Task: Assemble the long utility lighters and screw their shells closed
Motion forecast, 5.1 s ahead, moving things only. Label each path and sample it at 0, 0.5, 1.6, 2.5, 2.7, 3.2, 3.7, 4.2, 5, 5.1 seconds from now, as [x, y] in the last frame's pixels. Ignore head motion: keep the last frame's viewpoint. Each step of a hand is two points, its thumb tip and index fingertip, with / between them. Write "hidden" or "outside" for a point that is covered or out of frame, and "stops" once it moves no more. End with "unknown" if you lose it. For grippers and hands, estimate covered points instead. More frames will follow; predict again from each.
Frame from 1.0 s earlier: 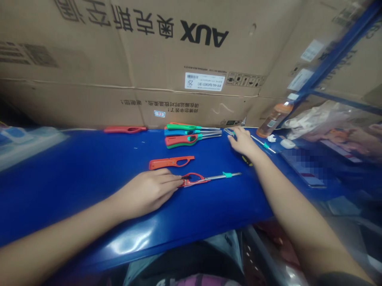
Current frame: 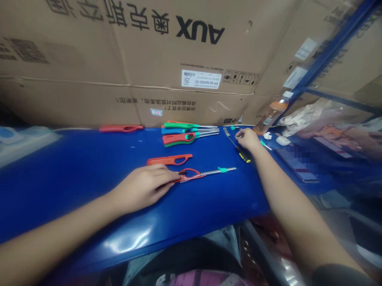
green plastic trigger: hidden hidden [202, 160] [180, 172] [184, 174] [181, 173] [179, 171] [180, 176] [187, 175] [186, 175]
left hand: [173, 183]/[183, 179] [172, 185]/[181, 180] [172, 183]/[181, 179] [176, 176]/[175, 178] [179, 181]/[181, 177] [179, 182]/[178, 176] [174, 174]/[173, 178] [177, 176]/[175, 180] [178, 182]/[181, 178] [178, 182]/[181, 178]
right hand: [236, 138]/[235, 137] [238, 137]/[235, 139] [207, 158]/[206, 159] [181, 177]/[177, 174] [187, 173]/[181, 173] [182, 170]/[182, 171] [184, 175]/[180, 173] [185, 179]/[187, 180] [194, 176]/[197, 179] [194, 177]/[196, 181]

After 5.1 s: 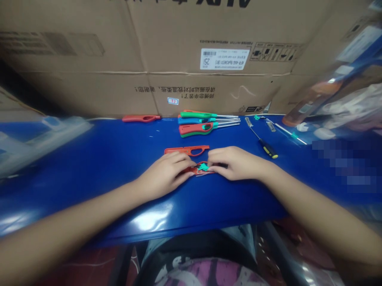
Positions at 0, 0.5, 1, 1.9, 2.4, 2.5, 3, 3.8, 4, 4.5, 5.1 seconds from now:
small clear gas tank: [271, 126] [271, 126] [271, 126] [271, 126] [271, 126] [271, 126] [271, 126] [271, 126] [271, 126] [271, 126] [263, 127]
left hand: [194, 173]/[197, 169] [193, 174]/[197, 169] [193, 174]/[197, 168] [195, 173]/[195, 170] [195, 173]/[195, 170] [194, 173]/[194, 170] [194, 168]/[195, 163] [191, 174]/[200, 169] [192, 174]/[199, 170] [189, 175]/[197, 169] [185, 175]/[195, 169]
right hand: [211, 169]/[213, 173] [207, 170]/[212, 174] [208, 170]/[212, 174] [204, 174]/[197, 159] [203, 172]/[200, 165] [202, 171]/[199, 165] [207, 170]/[198, 160] [210, 172]/[208, 172] [211, 170]/[207, 170] [220, 146]/[216, 142] [263, 131]/[261, 128]

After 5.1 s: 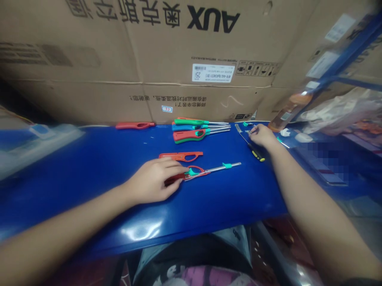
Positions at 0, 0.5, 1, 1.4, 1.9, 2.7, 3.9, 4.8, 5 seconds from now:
small clear gas tank: [251, 133] [190, 165] [168, 155] [173, 159] [185, 176] [186, 172] [181, 177] stops
left hand: [180, 180]/[189, 174] [189, 173]/[197, 161] [175, 156]/[171, 167] [175, 156]/[172, 175] [186, 172]/[176, 185] [189, 179]/[193, 169] [187, 180]/[182, 182] stops
right hand: [252, 137]/[250, 134] [189, 172]/[188, 168] [196, 183]/[191, 182] [200, 179]/[199, 178] [195, 180]/[197, 178] [193, 178]/[197, 176] [193, 180]/[193, 180] stops

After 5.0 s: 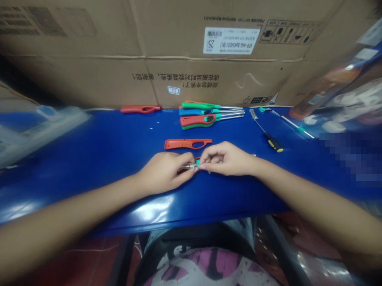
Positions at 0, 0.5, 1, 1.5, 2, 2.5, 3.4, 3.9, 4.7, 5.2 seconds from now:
right hand: [201, 170]/[201, 169] [200, 168]/[201, 168] [200, 169]/[201, 168] [200, 169]/[200, 168] [200, 168]/[201, 167] [200, 166]/[201, 166] [199, 164]/[202, 165] stops

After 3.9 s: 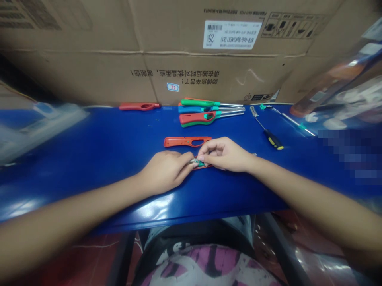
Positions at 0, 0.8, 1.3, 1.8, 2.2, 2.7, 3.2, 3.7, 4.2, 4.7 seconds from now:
red lighter body with metal tube: [199, 166] [199, 167] [199, 166] [199, 166] [200, 166] [200, 166] [199, 165] [199, 158] stops
green plastic trigger: [201, 164] [201, 165] [201, 164] [201, 164] [201, 165] [202, 164] [200, 162] [203, 156] stops
left hand: [195, 165]/[187, 167] [195, 165]/[188, 167] [194, 164]/[186, 167] [194, 164]/[186, 167] [195, 164]/[188, 165] [194, 163]/[186, 166] [193, 163]/[185, 165] [192, 164]/[195, 160] stops
right hand: [196, 161]/[200, 161] [196, 159]/[200, 164] [196, 161]/[201, 162] [195, 162]/[199, 162] [193, 162]/[201, 162] [195, 161]/[201, 160] [196, 154]/[201, 159] [203, 147]/[205, 153] [203, 147]/[205, 151] [199, 157]/[199, 156]

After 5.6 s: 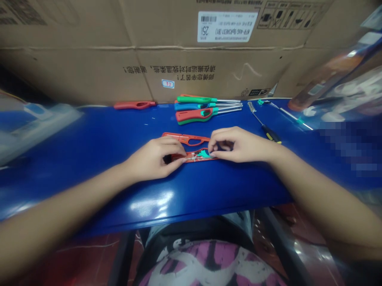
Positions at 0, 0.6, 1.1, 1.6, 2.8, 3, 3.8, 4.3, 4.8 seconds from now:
red lighter shell cover: [186, 139] [187, 140] [189, 140] [188, 139] [197, 150] [197, 155] stops
left hand: [186, 160]/[188, 159] [174, 160]/[178, 162] [177, 159]/[177, 160] [174, 142]/[180, 136] [187, 159]/[187, 150] [187, 163]/[185, 156] stops
right hand: [214, 155]/[211, 155] [216, 141]/[201, 143] [214, 145]/[208, 144] [213, 140]/[209, 143] [209, 157]/[204, 146] [209, 160]/[203, 150] stops

